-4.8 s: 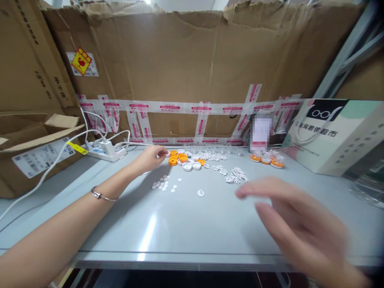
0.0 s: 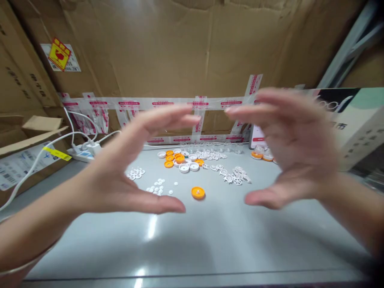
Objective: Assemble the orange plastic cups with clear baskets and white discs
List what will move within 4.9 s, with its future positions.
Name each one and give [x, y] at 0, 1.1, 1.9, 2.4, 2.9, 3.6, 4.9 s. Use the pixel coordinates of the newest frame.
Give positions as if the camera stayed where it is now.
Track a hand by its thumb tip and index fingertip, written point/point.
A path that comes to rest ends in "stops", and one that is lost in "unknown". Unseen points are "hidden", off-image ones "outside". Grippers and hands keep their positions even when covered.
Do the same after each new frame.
orange plastic cup: [198, 193] [196, 186] [195, 188] [195, 189] [195, 187] stops
left hand: [180, 209]/[189, 108] [190, 191]/[195, 194] [195, 193]/[194, 181] [187, 189]/[190, 177] [167, 165]/[172, 161] [182, 182]/[183, 180] [128, 160]/[126, 162]
right hand: [245, 202]/[260, 105] [198, 193]/[197, 185] [199, 191]/[199, 183] [201, 190]/[200, 179] [201, 187]/[197, 179] [203, 190]/[196, 180] [208, 184]/[200, 179]

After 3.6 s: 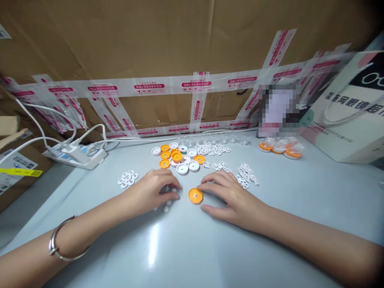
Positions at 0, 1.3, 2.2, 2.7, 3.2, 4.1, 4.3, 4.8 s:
left hand: [179, 196]/[181, 192] [115, 166]/[114, 167] [189, 195]/[191, 197] [192, 198]/[196, 198] [187, 208]/[197, 204] [184, 215]/[198, 199] [184, 216]/[198, 198] [187, 212]/[197, 191]
right hand: [205, 206]/[196, 192] [211, 200]/[201, 192] [199, 205]/[194, 196] [199, 204]/[196, 195] [199, 206]/[195, 195] [207, 206]/[198, 203] [207, 205]/[198, 201] [203, 196]/[196, 193]

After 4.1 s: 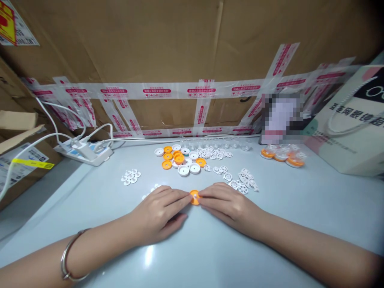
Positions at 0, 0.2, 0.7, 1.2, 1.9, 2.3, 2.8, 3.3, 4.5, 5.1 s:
orange plastic cup: [195, 198] [195, 197] [194, 192] [194, 191] [194, 191] [193, 191] [193, 191] [189, 192] [192, 195] [191, 195]
left hand: [183, 214]/[197, 199] [183, 214]/[198, 198] [186, 211]/[197, 191] [186, 211]/[197, 192] [185, 210]/[197, 192] [184, 210]/[197, 193] [185, 210]/[197, 195] [169, 189]/[177, 178] [141, 201]/[145, 202] [171, 190]/[176, 192]
right hand: [206, 207]/[197, 202] [206, 205]/[197, 201] [202, 197]/[196, 193] [202, 197]/[195, 194] [202, 197]/[194, 194] [201, 196]/[193, 194] [200, 200]/[193, 196] [200, 197]/[192, 189] [194, 202]/[192, 189] [195, 201]/[188, 193]

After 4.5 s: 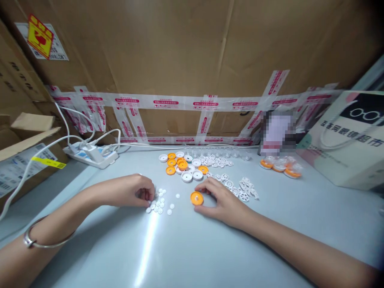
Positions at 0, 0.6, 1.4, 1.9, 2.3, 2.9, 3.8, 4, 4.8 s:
small white disc: hidden [181, 192] [192, 199] stops
small white disc: hidden hidden hidden hidden hidden [166, 192] [188, 216] [196, 225] [202, 194]
left hand: [147, 203]/[151, 205] [178, 193]/[182, 195] [187, 202]/[192, 202] [185, 202]/[194, 201] [185, 206]/[194, 204] [166, 190]/[167, 189] [174, 200]/[182, 202] [188, 232]/[198, 233] [183, 204]/[193, 199]
right hand: [198, 207]/[196, 194] [199, 205]/[192, 198] [197, 206]/[191, 197] [197, 206]/[190, 197] [196, 207]/[190, 196] [196, 213]/[190, 187] [208, 208]/[202, 204] [203, 237]/[195, 234] [209, 195]/[203, 198]

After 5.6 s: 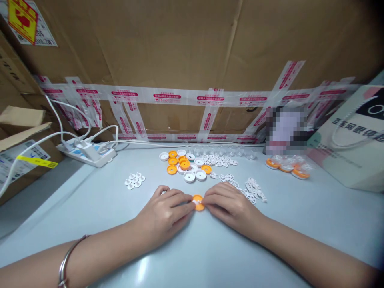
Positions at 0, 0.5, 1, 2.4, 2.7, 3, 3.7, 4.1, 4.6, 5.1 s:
left hand: [189, 211]/[200, 207] [189, 209]/[200, 207] [189, 209]/[202, 206] [189, 209]/[202, 207] [191, 210]/[202, 207] [191, 213]/[204, 208] [191, 213]/[206, 208] [176, 191]/[178, 193] [170, 175]/[174, 170] [177, 172]/[179, 163]
right hand: [208, 204]/[202, 204] [208, 205]/[200, 204] [211, 203]/[203, 201] [209, 210]/[203, 208] [205, 210]/[203, 207] [205, 211]/[203, 208] [205, 211]/[202, 207] [215, 202]/[210, 202] [216, 195]/[212, 198] [216, 196]/[211, 199]

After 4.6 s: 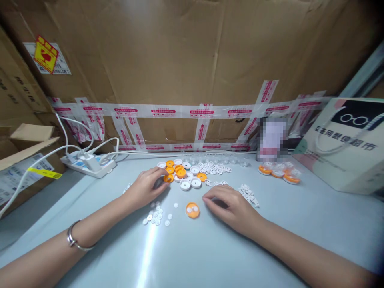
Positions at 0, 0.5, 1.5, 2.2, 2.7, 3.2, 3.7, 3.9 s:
white round plastic cap: [185, 185] [185, 185] [184, 186] [187, 192] [193, 200] [194, 201] [193, 207] [194, 208]
left hand: [166, 183]/[170, 178] [172, 179]/[174, 171] [184, 193]/[191, 183] [186, 196]/[192, 185] [190, 201]/[197, 188] [193, 200]/[192, 198] [193, 213]/[194, 211] [192, 214]/[194, 212]
right hand: [207, 200]/[204, 203] [207, 201]/[204, 204] [204, 220]/[199, 204] [201, 218]/[198, 203] [200, 200]/[197, 199] [201, 200]/[199, 204] [203, 210]/[196, 213] [202, 210]/[196, 214]

